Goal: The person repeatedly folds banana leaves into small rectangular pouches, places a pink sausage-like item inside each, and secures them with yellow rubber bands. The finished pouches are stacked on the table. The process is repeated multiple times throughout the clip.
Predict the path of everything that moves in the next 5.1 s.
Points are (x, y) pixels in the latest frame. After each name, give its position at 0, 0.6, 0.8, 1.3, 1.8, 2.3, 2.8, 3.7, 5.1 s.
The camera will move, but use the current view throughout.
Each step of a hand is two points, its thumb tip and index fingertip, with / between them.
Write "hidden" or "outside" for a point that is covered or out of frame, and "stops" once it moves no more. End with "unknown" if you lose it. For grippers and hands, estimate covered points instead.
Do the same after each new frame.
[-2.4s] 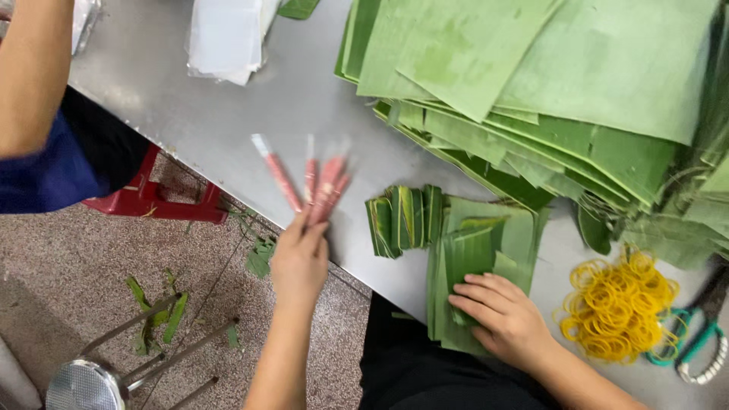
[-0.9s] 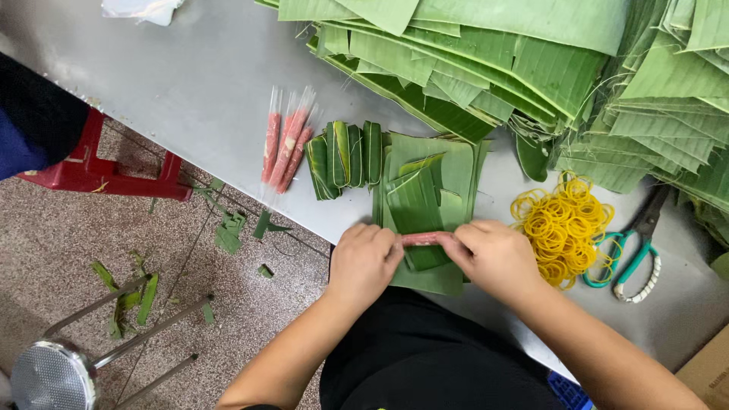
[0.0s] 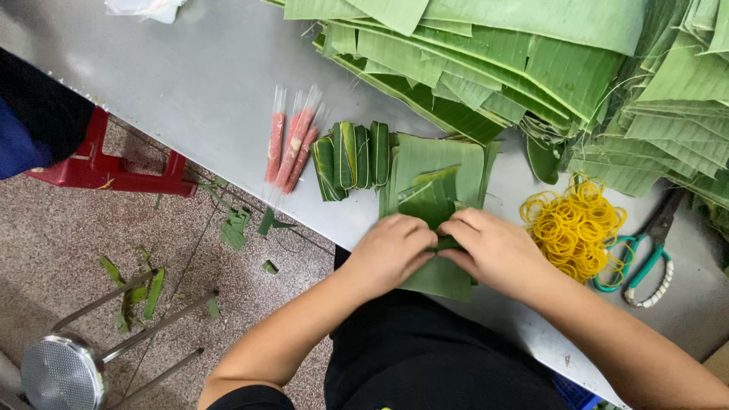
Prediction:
folded banana leaf strips: (431, 211) (427, 222) (431, 224) (434, 219) (437, 225) hidden hidden hidden hidden
banana leaf wrapper: (439, 165) (441, 187) (443, 191) (442, 188) (441, 199) (443, 208) (442, 188) (434, 210) (465, 264)
left hand: (428, 258)/(430, 241) (420, 291)/(425, 283) (422, 277)/(427, 260) (425, 226)/(422, 217) (430, 240)/(427, 226) (429, 224)/(426, 204) (421, 210)/(431, 186) (440, 221)/(437, 188) (435, 274)/(457, 219)
right hand: (445, 253)/(445, 227) (438, 253)/(432, 231) (445, 276)/(440, 243) (440, 257)/(436, 228) (442, 246)/(443, 223) (438, 226)/(440, 202) (464, 214)/(448, 183) (443, 237)/(443, 188) (446, 277)/(436, 257)

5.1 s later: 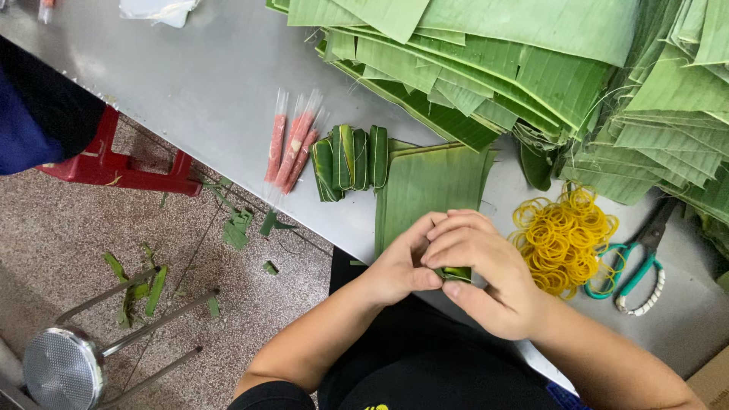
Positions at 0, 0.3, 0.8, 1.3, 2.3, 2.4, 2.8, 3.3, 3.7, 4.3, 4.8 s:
banana leaf wrapper: (454, 271) (442, 277) (455, 273) (470, 280) (467, 269) (460, 265) (469, 274) (449, 284) (414, 223) (431, 247) (433, 229)
yellow rubber band: hidden hidden hidden hidden hidden hidden hidden (483, 236) (433, 259) (474, 223) (452, 261)
left hand: (435, 282)/(458, 228) (414, 262)/(472, 263) (442, 317)/(445, 228) (461, 322)/(465, 237) (458, 301)/(458, 232) (458, 298)/(446, 224) (463, 317)/(460, 227) (442, 334)/(457, 235) (411, 270)/(397, 186) (442, 266)/(407, 217) (447, 268)/(416, 185)
right hand: (445, 285)/(436, 265) (430, 280)/(428, 261) (460, 236)/(450, 223) (472, 240)/(470, 247) (487, 238)/(478, 222) (525, 206)/(532, 194) (550, 204)/(561, 204) (505, 214)/(495, 231) (434, 283)/(435, 277) (521, 233)/(456, 203) (445, 282)/(433, 231)

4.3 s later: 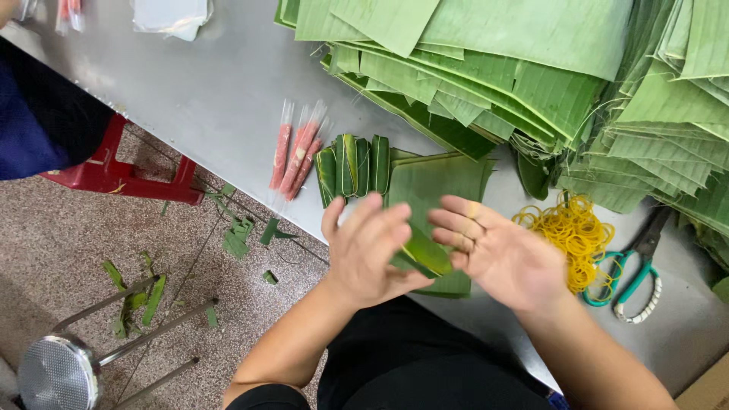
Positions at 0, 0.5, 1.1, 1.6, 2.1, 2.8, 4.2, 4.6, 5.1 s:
banana leaf wrapper: (424, 253) (426, 234) (349, 254) (306, 172) (292, 175) stops
yellow rubber band: (468, 228) (448, 266) hidden hidden hidden hidden hidden hidden hidden
pale banana leaf piece: (385, 23) (385, 23) (385, 23) (385, 23) (364, 151) (366, 202) (378, 204) (390, 187) (360, 190)
left hand: (437, 271)/(401, 223) (442, 273)/(410, 191) (368, 305)/(359, 211) (318, 208)/(303, 164) (321, 191)/(331, 167) (344, 206)/(366, 206) (326, 193)/(397, 188) (407, 220)/(408, 201) (386, 208)/(393, 200)
right hand: (514, 237)/(450, 208) (441, 286)/(429, 236) (427, 221)/(422, 211) (407, 99)/(409, 61) (443, 278)/(436, 265) (501, 190)/(493, 181) (459, 201)/(462, 204) (446, 238)/(453, 216) (481, 331)/(478, 323)

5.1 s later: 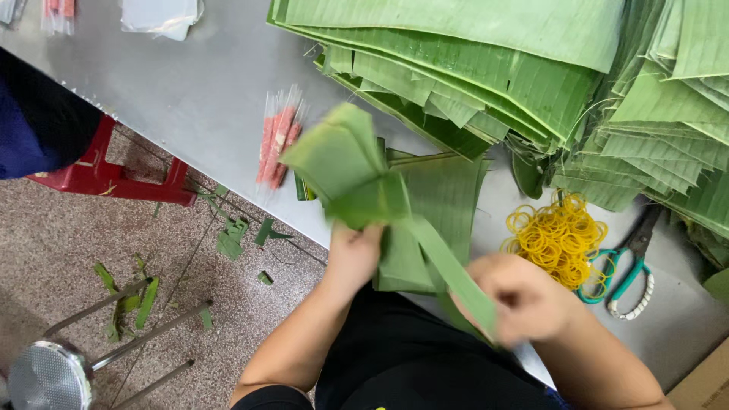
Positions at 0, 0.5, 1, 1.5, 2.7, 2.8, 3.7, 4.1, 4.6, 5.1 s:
pale banana leaf piece: (362, 188) (452, 250) (425, 270) (423, 304) (420, 221) (422, 221) (423, 218) stops
pink sausage in plastic sleeve: hidden hidden hidden hidden (280, 138) (332, 203) (420, 242) (424, 243) (424, 234) hidden
left hand: (387, 207)/(394, 199) (432, 285)/(455, 267) (428, 239)/(440, 233) (446, 293)/(453, 282) (291, 163)/(272, 136) (338, 213)/(339, 186) (397, 245)/(390, 246) (408, 275)/(412, 243) (408, 254)/(422, 238) (416, 245)/(419, 227)
right hand: (483, 329)/(479, 321) (454, 237)/(449, 203) (446, 319)/(420, 298) (426, 265)/(448, 260) (406, 268)/(398, 240) (411, 261)/(401, 232) (444, 246)/(460, 251) (438, 276)/(438, 246) (434, 257)/(436, 236) (429, 251)/(430, 231)

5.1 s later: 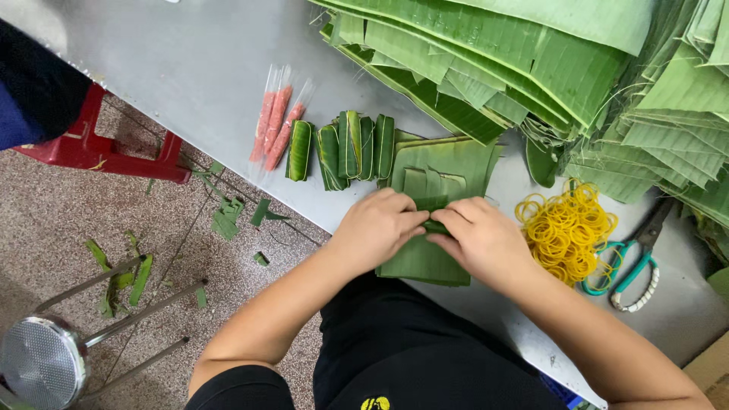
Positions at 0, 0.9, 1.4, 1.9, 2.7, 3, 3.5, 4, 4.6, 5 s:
pale banana leaf piece: (433, 205) (426, 217) (426, 224) (433, 218) hidden hidden hidden hidden hidden hidden
banana leaf wrapper: (473, 180) (443, 184) (441, 185) (445, 187) (437, 194) (441, 192) (436, 170) (445, 221) (430, 206) (431, 229)
left hand: (420, 234)/(424, 215) (412, 278)/(424, 259) (406, 272)/(417, 256) (427, 221)/(423, 209) (429, 214)/(426, 201) (421, 218)/(432, 200) (417, 181)/(427, 139) (447, 230)/(444, 191) (407, 193)/(411, 179) (432, 217)/(427, 179)
right hand: (433, 240)/(436, 219) (444, 243)/(435, 217) (438, 276)/(433, 225) (448, 234)/(449, 214) (443, 227)/(439, 206) (445, 220)/(443, 191) (444, 194)/(441, 153) (464, 221)/(468, 163) (491, 225)/(475, 218) (510, 256)/(506, 220)

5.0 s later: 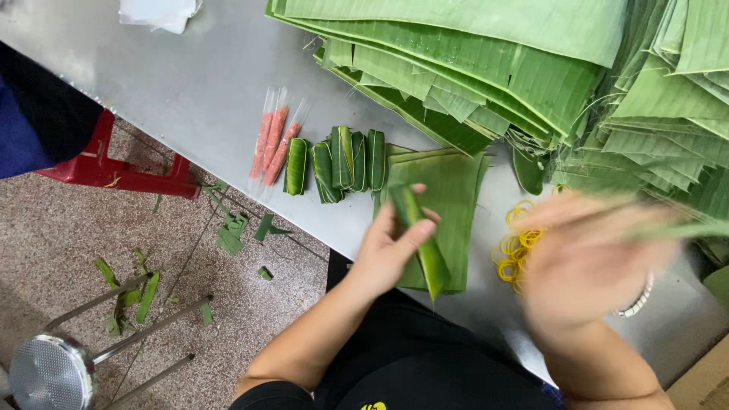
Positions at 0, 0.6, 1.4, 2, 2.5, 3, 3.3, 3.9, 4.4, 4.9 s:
banana leaf wrapper: (420, 239) (429, 234) (438, 275) (447, 279) (456, 257) (455, 269) (450, 263) (448, 259) (441, 254) (457, 274)
left hand: (425, 227)/(419, 190) (435, 260)/(427, 191) (449, 295)/(453, 241) (432, 278)/(465, 267) (437, 280)/(462, 225) (455, 305)/(453, 228) (451, 309)/(441, 217) (447, 309)/(442, 213) (437, 304)/(447, 213) (444, 314)/(449, 235)
right hand: (498, 264)/(493, 229) (427, 285)/(421, 238) (445, 314)/(434, 264) (424, 296)/(428, 258) (473, 243)/(455, 237) (485, 236)/(481, 225) (531, 213)/(536, 211) (530, 210)/(538, 201) (475, 237)/(477, 225) (488, 264)/(477, 267)

